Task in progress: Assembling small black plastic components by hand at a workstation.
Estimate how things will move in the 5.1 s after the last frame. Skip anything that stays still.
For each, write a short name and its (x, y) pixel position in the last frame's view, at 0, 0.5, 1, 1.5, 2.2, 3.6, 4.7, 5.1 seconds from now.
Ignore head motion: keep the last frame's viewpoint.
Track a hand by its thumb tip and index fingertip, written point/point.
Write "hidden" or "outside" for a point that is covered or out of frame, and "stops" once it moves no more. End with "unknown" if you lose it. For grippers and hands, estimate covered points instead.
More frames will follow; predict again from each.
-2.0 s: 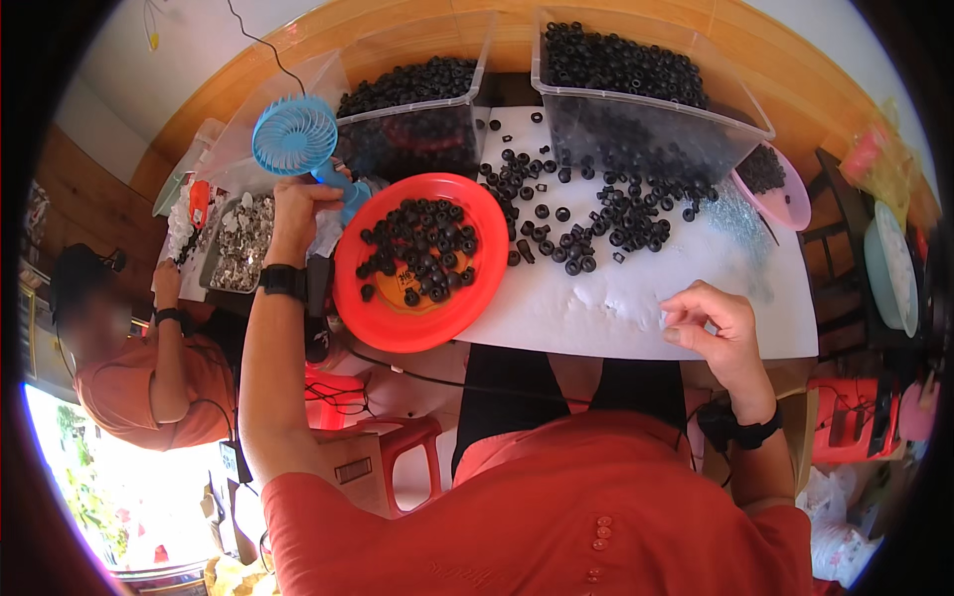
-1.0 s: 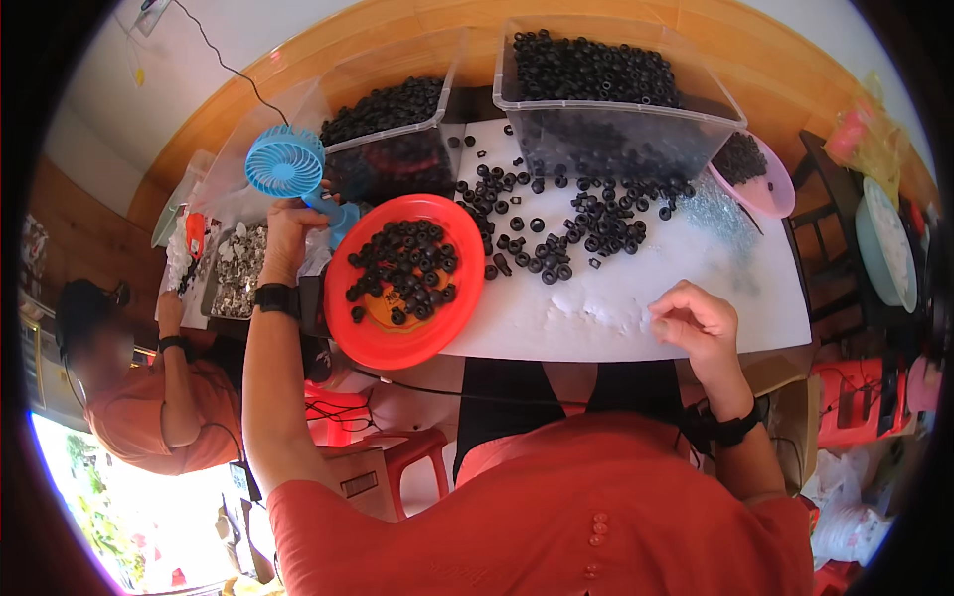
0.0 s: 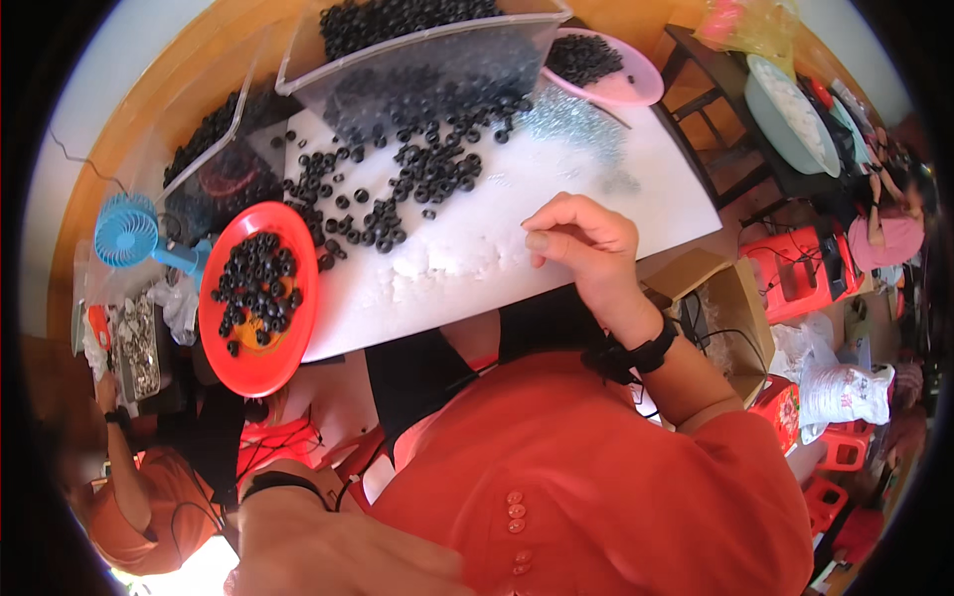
round black plastic shell: hidden hidden hidden hidden (408, 225) (447, 237) (427, 256) (417, 218)
small black plastic plunger: (429, 213) (429, 213) (429, 213) (429, 213) (429, 213) (429, 213) (429, 213) (462, 239)
left hand: outside (421, 322)/(437, 295) (436, 286)/(439, 261) (415, 273)/(413, 254) (400, 237)/(399, 217) (445, 245)/(448, 230) (418, 262)/(428, 240) (409, 227)/(417, 208)
right hand: (531, 242)/(527, 233) (531, 180)/(534, 179) (509, 192)/(502, 185) (516, 193)/(510, 182) (518, 178)/(513, 177) (458, 240)/(470, 232) (497, 214)/(491, 211) (477, 228)/(478, 224)

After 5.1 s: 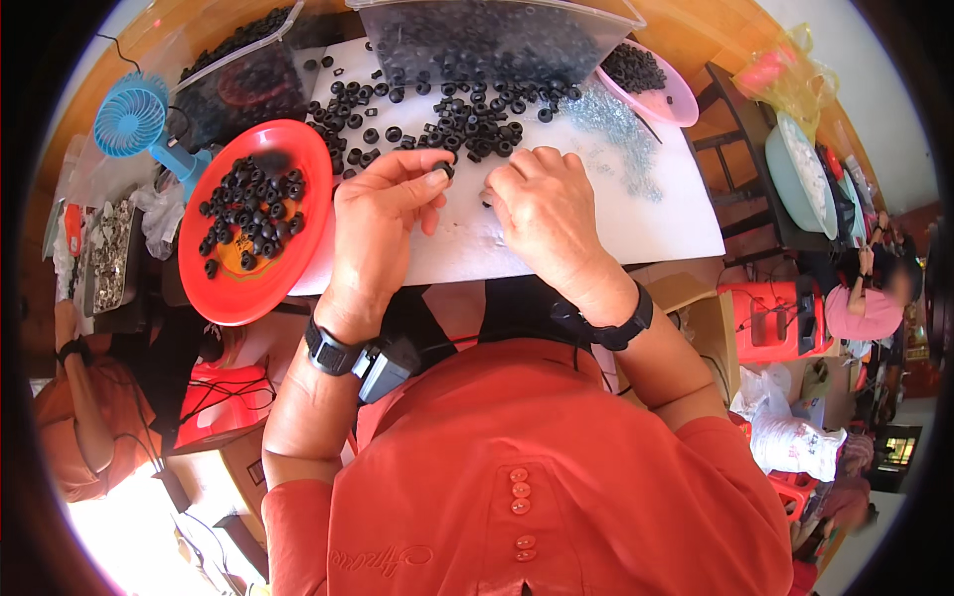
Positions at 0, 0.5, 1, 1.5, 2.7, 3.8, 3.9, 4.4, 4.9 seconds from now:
round black plastic shell: (444, 170) (440, 192) (452, 200) (450, 205) (453, 210) (469, 212) (466, 217) (462, 227) (469, 243)
small black plastic plunger: (486, 201) (480, 189) (470, 171) (443, 188) (456, 192) (492, 202) (487, 206) (473, 217) hidden
left hand: (435, 176)/(445, 160) (429, 194)/(447, 178) (445, 206)/(454, 188) (447, 207)/(453, 195) (451, 214)/(451, 202) (463, 216)/(473, 221) (458, 213)/(469, 223) (452, 221)/(462, 234) (459, 226)/(466, 246)
right hand: (498, 196)/(500, 192) (496, 209)/(493, 201) (477, 181)/(490, 176) (456, 194)/(472, 196) (476, 206)/(474, 195) (471, 218)/(493, 210) (468, 227)/(488, 217) (452, 239)/(474, 221) (454, 246)/(479, 237)

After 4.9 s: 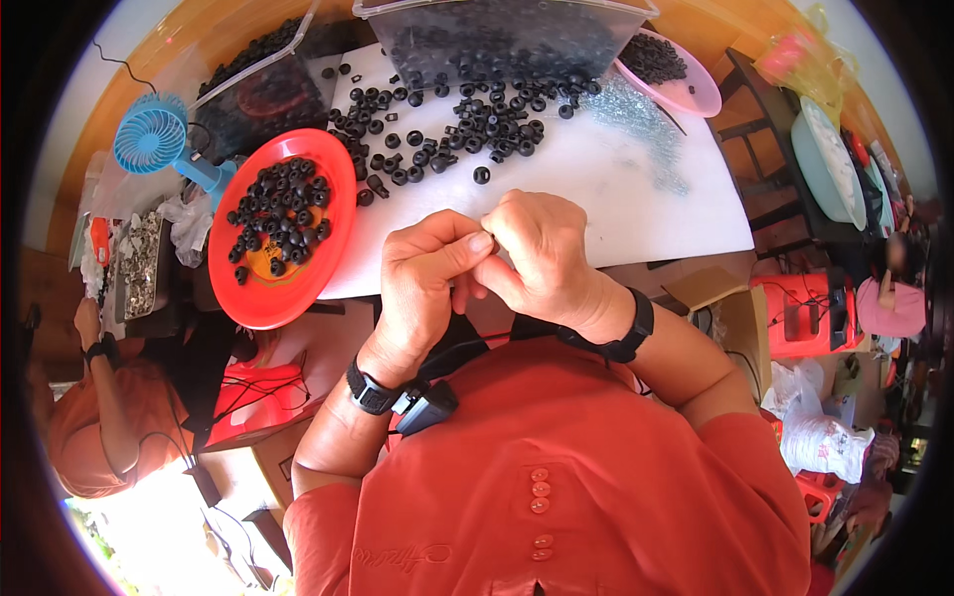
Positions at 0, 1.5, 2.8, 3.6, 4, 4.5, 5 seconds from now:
round black plastic shell: (493, 244) (441, 266) (445, 241) (439, 233) (441, 232) (297, 217) hidden
left hand: (483, 228)/(491, 247) (423, 277)/(426, 258) (439, 254)/(444, 237) (434, 241)/(437, 224) (439, 240)/(442, 227) (306, 228)/(294, 213) (475, 192)/(474, 176)
right hand: (479, 248)/(502, 239) (444, 281)/(455, 255) (457, 237)/(449, 231) (452, 220)/(454, 221) (452, 221)/(457, 221) (620, 173)/(627, 174) (612, 198)/(610, 194)

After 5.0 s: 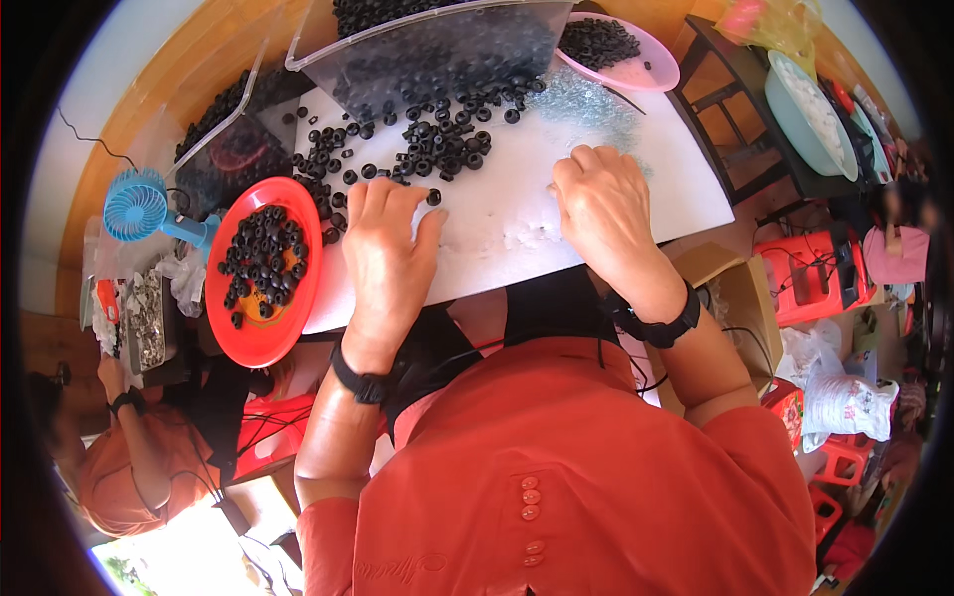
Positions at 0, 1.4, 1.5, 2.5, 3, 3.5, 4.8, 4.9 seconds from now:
round black plastic shell: (432, 195) (432, 195) (432, 195) (432, 195) (443, 219) (455, 206) (394, 262) (393, 264)
left hand: (431, 212)/(426, 197) (463, 241)/(453, 231) (464, 240)/(454, 231) (425, 238)/(415, 228) (439, 234)/(438, 214) (449, 213)/(455, 189) (412, 263)/(414, 238) (413, 266)/(415, 241)
right hand: (574, 193)/(571, 189) (482, 214)/(486, 208) (480, 215)/(487, 209) (487, 209)/(496, 213) (485, 212)/(493, 212) (491, 195)/(501, 193) (429, 181)/(422, 179) (440, 185)/(432, 184)

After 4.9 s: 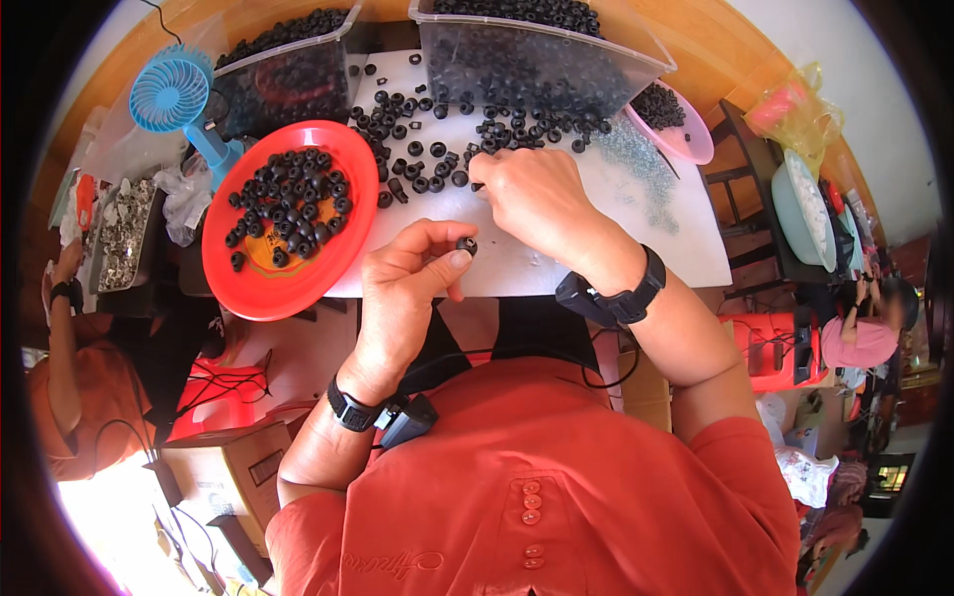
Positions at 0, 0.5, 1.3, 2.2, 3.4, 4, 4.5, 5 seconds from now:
round black plastic shell: (467, 246) (466, 245) (498, 230) (506, 228) (507, 227) (506, 226) (508, 231) (507, 235)
small black plastic plunger: (477, 186) hidden hidden hidden (515, 212) (508, 214) (513, 225) (507, 232)
left hand: (464, 255)/(471, 232) (463, 255)/(469, 233) (490, 235)/(496, 210) (497, 234)/(507, 213) (499, 230)/(505, 216) (497, 231)/(501, 218) stops
right hand: (497, 188)/(488, 184) (495, 197)/(496, 192) (583, 211)/(582, 210) (578, 212)/(580, 208) (518, 217)/(530, 209) (515, 215)/(520, 210) (520, 236)/(531, 226) (506, 258)/(525, 247)

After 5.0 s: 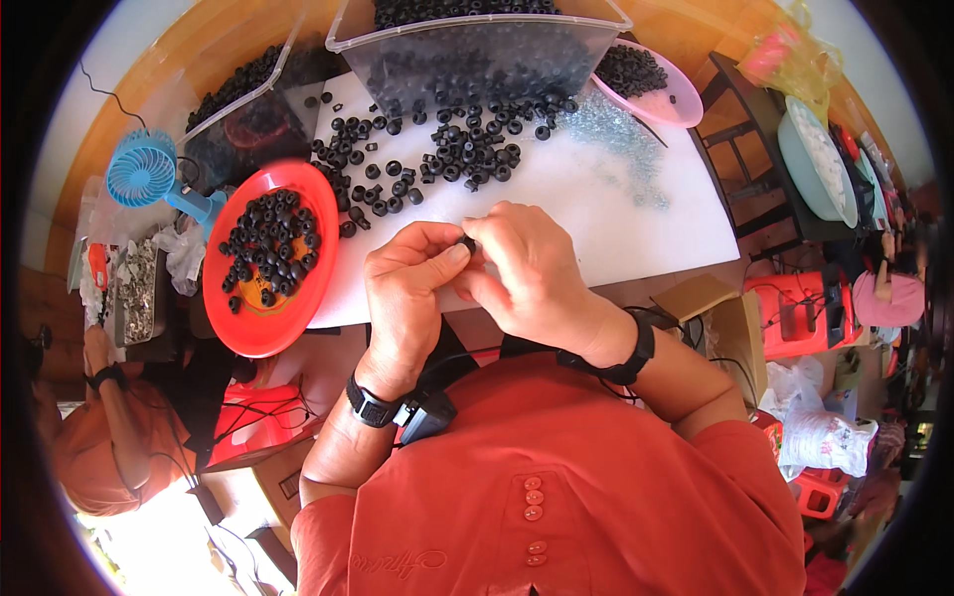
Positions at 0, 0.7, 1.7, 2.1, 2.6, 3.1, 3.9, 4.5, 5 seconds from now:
round black plastic shell: (467, 244) (484, 259) hidden hidden hidden hidden hidden hidden hidden
round black plastic shell: hidden hidden hidden hidden hidden hidden (433, 231) (457, 260) (463, 277)
tiny metal spring: hidden hidden hidden hidden hidden hidden hidden (537, 210) (469, 270)
left hand: (461, 242)/(465, 231) (472, 252)/(481, 258) (528, 199)/(513, 124) (531, 248)/(525, 176) (489, 264)/(489, 212) (464, 273)/(465, 236) (430, 245)/(428, 227) (455, 274)/(456, 251) (461, 291)/(469, 265)
right hand: (473, 266)/(485, 255) (468, 272)/(490, 258) (583, 191)/(586, 163) (537, 172)/(535, 137) (560, 200)/(553, 178) (527, 144)/(514, 141) (567, 181)/(554, 174) (554, 205)/(554, 199) (473, 273)/(489, 265)

